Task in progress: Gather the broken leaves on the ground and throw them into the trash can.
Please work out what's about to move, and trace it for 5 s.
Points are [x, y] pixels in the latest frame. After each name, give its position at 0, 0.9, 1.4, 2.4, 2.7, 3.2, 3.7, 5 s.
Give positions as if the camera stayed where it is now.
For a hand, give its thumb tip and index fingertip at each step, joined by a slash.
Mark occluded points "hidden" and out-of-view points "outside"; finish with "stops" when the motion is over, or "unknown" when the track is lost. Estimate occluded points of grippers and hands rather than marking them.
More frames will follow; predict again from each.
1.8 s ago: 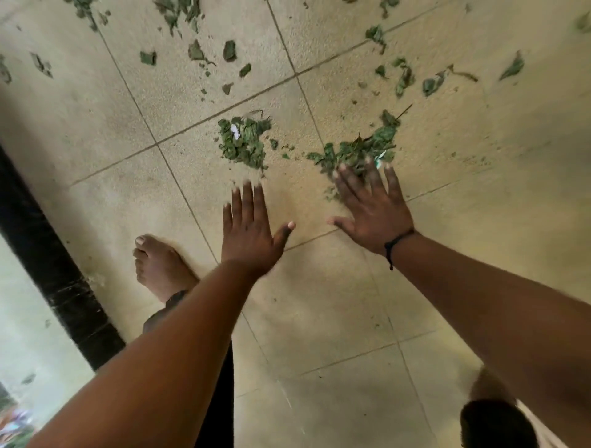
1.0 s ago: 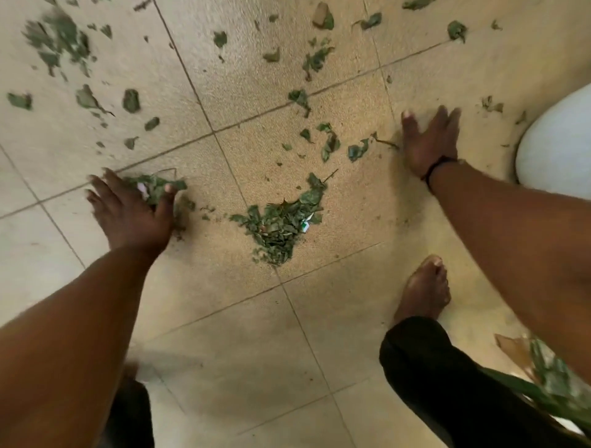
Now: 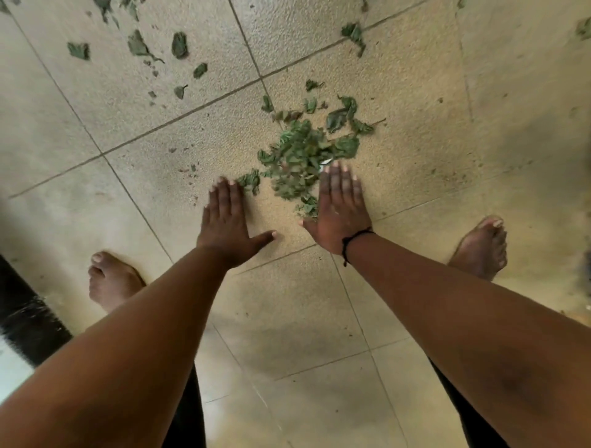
small pile of broken green leaves: [303, 157] [292, 155] [285, 158] [283, 159] [278, 162] [273, 166] [271, 168] [236, 147]
left hand: [278, 229]/[228, 178] [271, 205]/[230, 157] [249, 161]/[250, 168] [257, 205]/[225, 112] [275, 189]/[244, 110] [280, 173]/[258, 111] [246, 156]/[232, 135] [200, 134]/[244, 131]
right hand: [298, 215]/[333, 165] [362, 119]/[371, 101] [315, 127]/[317, 109] [306, 196]/[309, 104] [291, 205]/[273, 119] [268, 193]/[248, 137] [276, 208]/[263, 129] [213, 159]/[225, 149]

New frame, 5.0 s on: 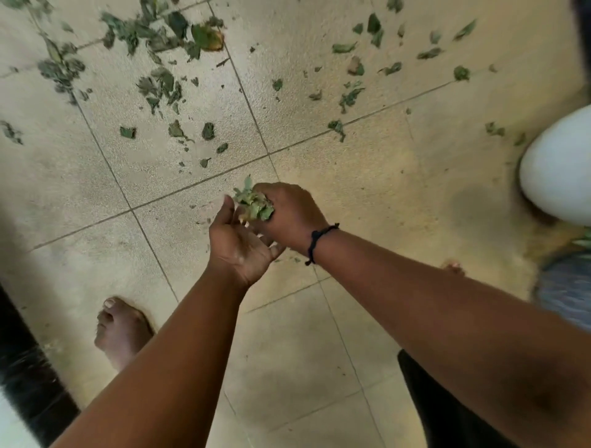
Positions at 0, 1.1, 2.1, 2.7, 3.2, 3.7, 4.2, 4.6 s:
small pile of broken green leaves: [255, 205] hidden hidden hidden hidden hidden outside outside

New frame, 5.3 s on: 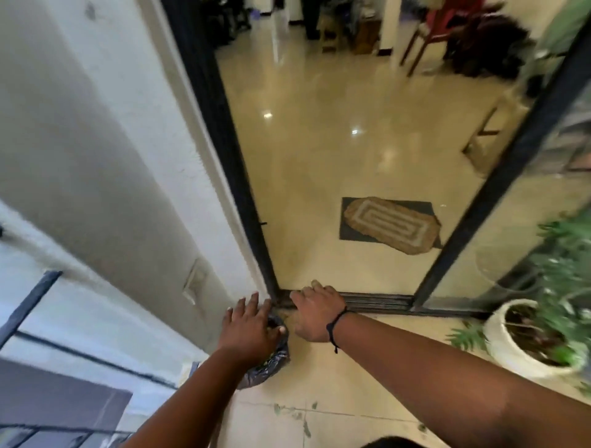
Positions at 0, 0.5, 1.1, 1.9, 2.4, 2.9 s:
left hand: [284, 322]/[269, 292] [521, 416]/[493, 360] outside outside outside outside
right hand: [293, 323]/[295, 294] [553, 436]/[551, 383] outside unknown

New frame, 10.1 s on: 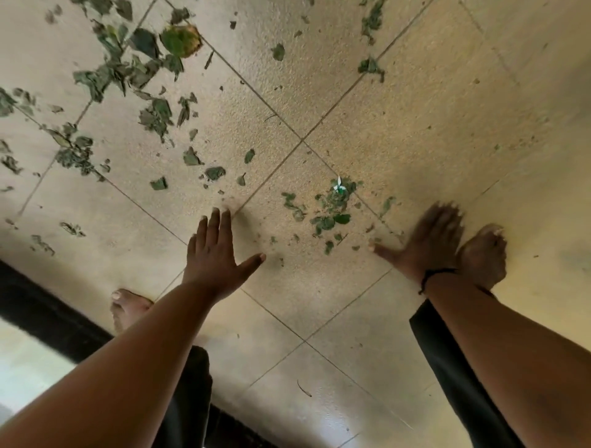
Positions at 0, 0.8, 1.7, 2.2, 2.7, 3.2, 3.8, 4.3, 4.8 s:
large batch of broken green and yellow leaves: [125, 92] [125, 92] [164, 122] [60, 112] outside outside outside outside [7, 62]
left hand: [261, 252]/[220, 206] [216, 258]/[180, 212] [126, 284]/[80, 256] outside outside outside outside outside outside
right hand: [373, 246]/[439, 206] [286, 251]/[332, 206] [213, 216]/[253, 175] [42, 274]/[8, 242] [38, 229]/[18, 185] outside outside outside outside/[7, 60]

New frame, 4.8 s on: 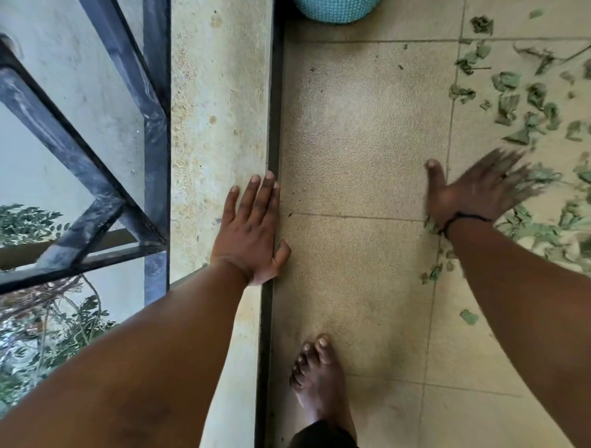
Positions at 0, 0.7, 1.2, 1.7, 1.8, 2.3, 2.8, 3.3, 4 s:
large batch of broken green and yellow leaves: [536, 185] [555, 220] [552, 258] stops
left hand: [287, 238]/[272, 179] [284, 239]/[272, 181] [282, 236]/[266, 179] [477, 340]/[419, 295] [494, 359]/[421, 331] outside outside outside outside
right hand: [432, 159]/[496, 154] [437, 231]/[491, 217] [411, 299]/[431, 257] outside/[581, 425] outside outside outside outside outside

